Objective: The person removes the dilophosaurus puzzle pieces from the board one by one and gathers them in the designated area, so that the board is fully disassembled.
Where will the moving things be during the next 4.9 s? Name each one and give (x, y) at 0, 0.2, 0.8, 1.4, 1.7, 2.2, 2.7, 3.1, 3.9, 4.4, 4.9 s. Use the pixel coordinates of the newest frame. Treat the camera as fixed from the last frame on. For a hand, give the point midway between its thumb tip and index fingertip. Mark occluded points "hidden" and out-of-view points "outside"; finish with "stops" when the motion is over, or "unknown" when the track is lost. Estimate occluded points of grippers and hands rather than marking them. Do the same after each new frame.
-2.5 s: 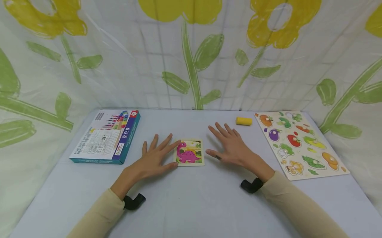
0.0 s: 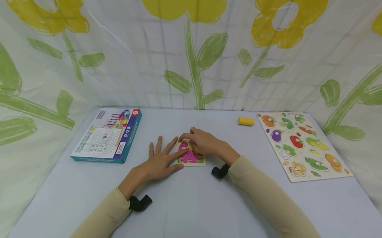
puzzle piece with pink dinosaur head: (184, 145) (184, 145) (184, 145) (184, 145) (184, 145) (184, 145) (184, 145) (184, 145) (184, 144) (184, 143) (193, 139)
right hand: (183, 142) (182, 142) (182, 143) (182, 142) (182, 143) (183, 141) (182, 141) (182, 140) (181, 140) (181, 140) (192, 135)

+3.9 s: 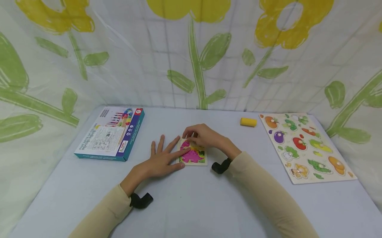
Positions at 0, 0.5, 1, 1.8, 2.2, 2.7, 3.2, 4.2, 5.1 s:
puzzle piece with pink dinosaur head: (186, 143) (186, 143) (195, 139) (213, 143) stops
right hand: (183, 140) (183, 140) (194, 135) (212, 141) (212, 141) (213, 140) (203, 141) (189, 144) (189, 141)

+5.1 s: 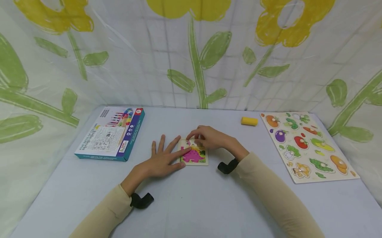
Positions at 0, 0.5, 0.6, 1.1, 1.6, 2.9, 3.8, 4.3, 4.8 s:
cream puzzle piece with pink snout tip: (192, 143) (192, 143) (193, 142) (196, 140) (212, 141) (224, 143) stops
right hand: (190, 141) (191, 140) (191, 140) (195, 138) (212, 138) (224, 140) (223, 145) (221, 142) (202, 143)

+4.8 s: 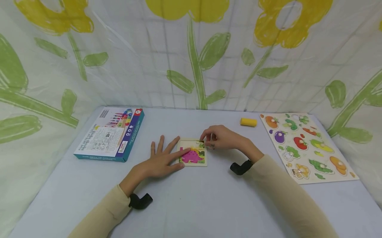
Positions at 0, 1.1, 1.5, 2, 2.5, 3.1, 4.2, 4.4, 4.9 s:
puzzle corner piece with green foliage: (201, 144) (201, 144) (201, 142) (203, 143) (222, 142) (234, 145) stops
right hand: (201, 144) (196, 145) (197, 141) (201, 139) (221, 139) (233, 142) (232, 145) (231, 142) (214, 140)

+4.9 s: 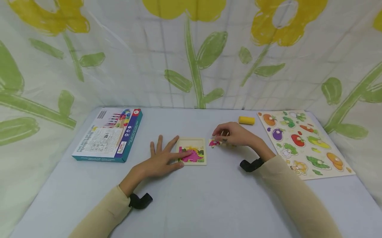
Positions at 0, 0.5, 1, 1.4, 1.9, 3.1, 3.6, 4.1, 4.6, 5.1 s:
puzzle piece with pink dinosaur chest: (183, 150) (183, 150) (183, 150) (183, 150) (183, 151) (185, 148) (200, 144) (214, 148) (214, 151) (214, 152)
right hand: (212, 139) (189, 146) (185, 150) (185, 150) (185, 149) (184, 146) (200, 143) (214, 148) stops

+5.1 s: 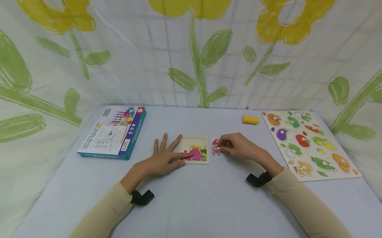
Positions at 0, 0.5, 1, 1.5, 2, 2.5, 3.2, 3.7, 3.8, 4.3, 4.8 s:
puzzle piece with pink back and yellow spikes: (195, 150) (195, 150) (195, 150) (195, 150) (195, 150) (195, 150) (195, 150) (195, 150) (195, 150) (194, 149) (204, 150)
right hand: (217, 150) (217, 149) (217, 150) (217, 150) (216, 154) (213, 151) (192, 147) (192, 147) (192, 147) (191, 145) (203, 144)

